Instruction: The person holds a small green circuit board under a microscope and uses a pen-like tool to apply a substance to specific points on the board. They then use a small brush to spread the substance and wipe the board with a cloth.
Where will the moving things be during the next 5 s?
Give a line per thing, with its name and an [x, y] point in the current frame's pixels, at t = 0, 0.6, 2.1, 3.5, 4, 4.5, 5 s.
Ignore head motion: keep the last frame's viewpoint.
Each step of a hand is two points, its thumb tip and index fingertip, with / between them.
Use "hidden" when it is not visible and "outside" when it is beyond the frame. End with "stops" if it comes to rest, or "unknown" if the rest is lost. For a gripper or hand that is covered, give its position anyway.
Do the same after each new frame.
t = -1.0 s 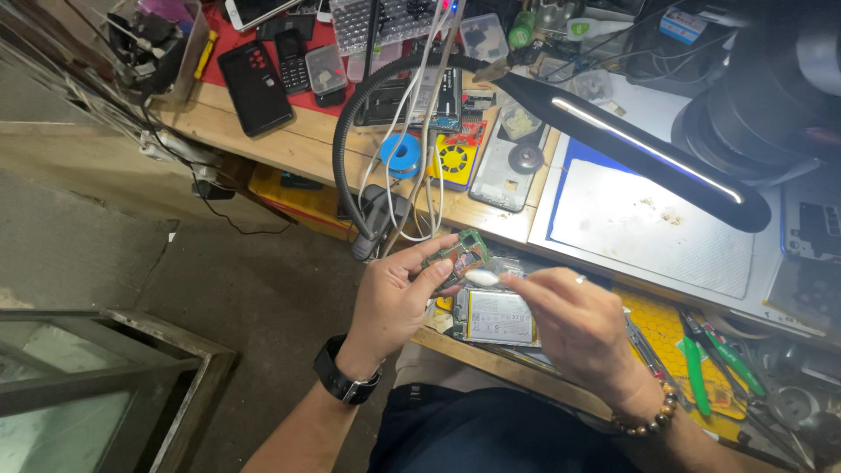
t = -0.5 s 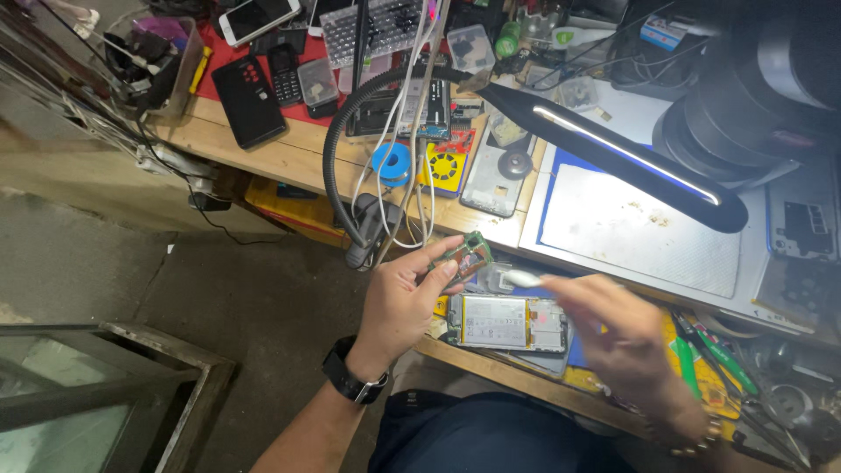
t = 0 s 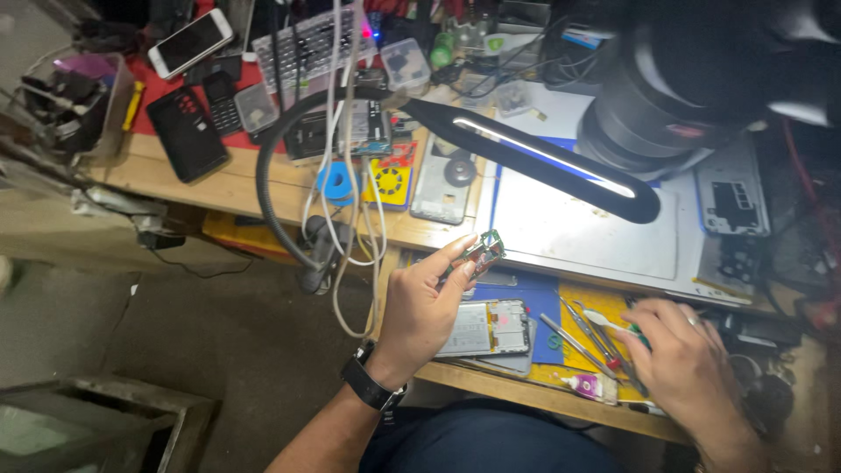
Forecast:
small green circuit board: [480, 254] [544, 258] [538, 256] [533, 249] stops
white and teal toothbrush: [628, 332] [690, 339] [690, 339] [690, 339] [814, 324] outside outside
left hand: [472, 266]/[475, 230] [534, 273]/[540, 242] [529, 267]/[536, 235] [523, 258]/[529, 230] [535, 255]/[538, 227] [536, 254]/[537, 229] [531, 256]/[531, 231]
right hand: [617, 333]/[628, 321] [549, 280]/[555, 267] [554, 281]/[566, 271] [609, 346]/[621, 335] [792, 333]/[799, 315] outside outside

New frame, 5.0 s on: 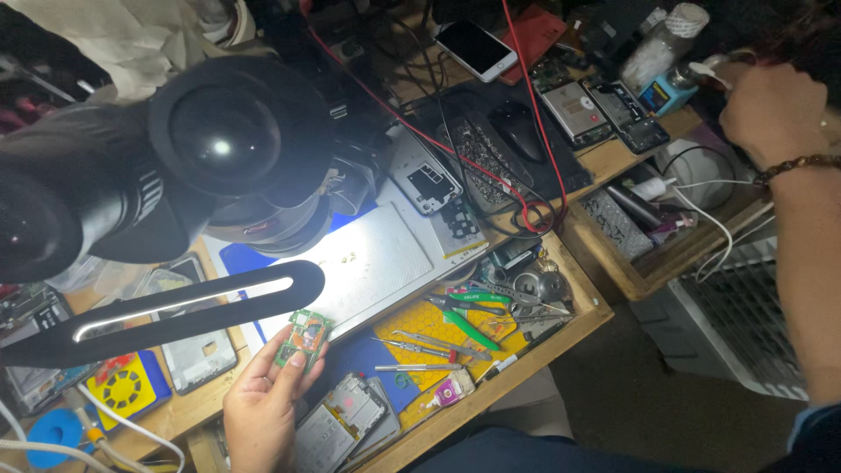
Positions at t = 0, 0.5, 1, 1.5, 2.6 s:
small green circuit board: [304, 339] [304, 340] [303, 341] [294, 345] [304, 367]
white and teal toothbrush: [721, 81] [724, 79] [721, 76] [576, 258] [345, 359]
left hand: [299, 356]/[292, 327] [299, 356]/[292, 327] [298, 357]/[293, 328] [291, 362]/[284, 330] [300, 383]/[297, 347]
right hand: [738, 100]/[731, 76] [738, 94]/[730, 78] [738, 104]/[733, 80] [583, 263]/[568, 250] [400, 353]/[357, 342]

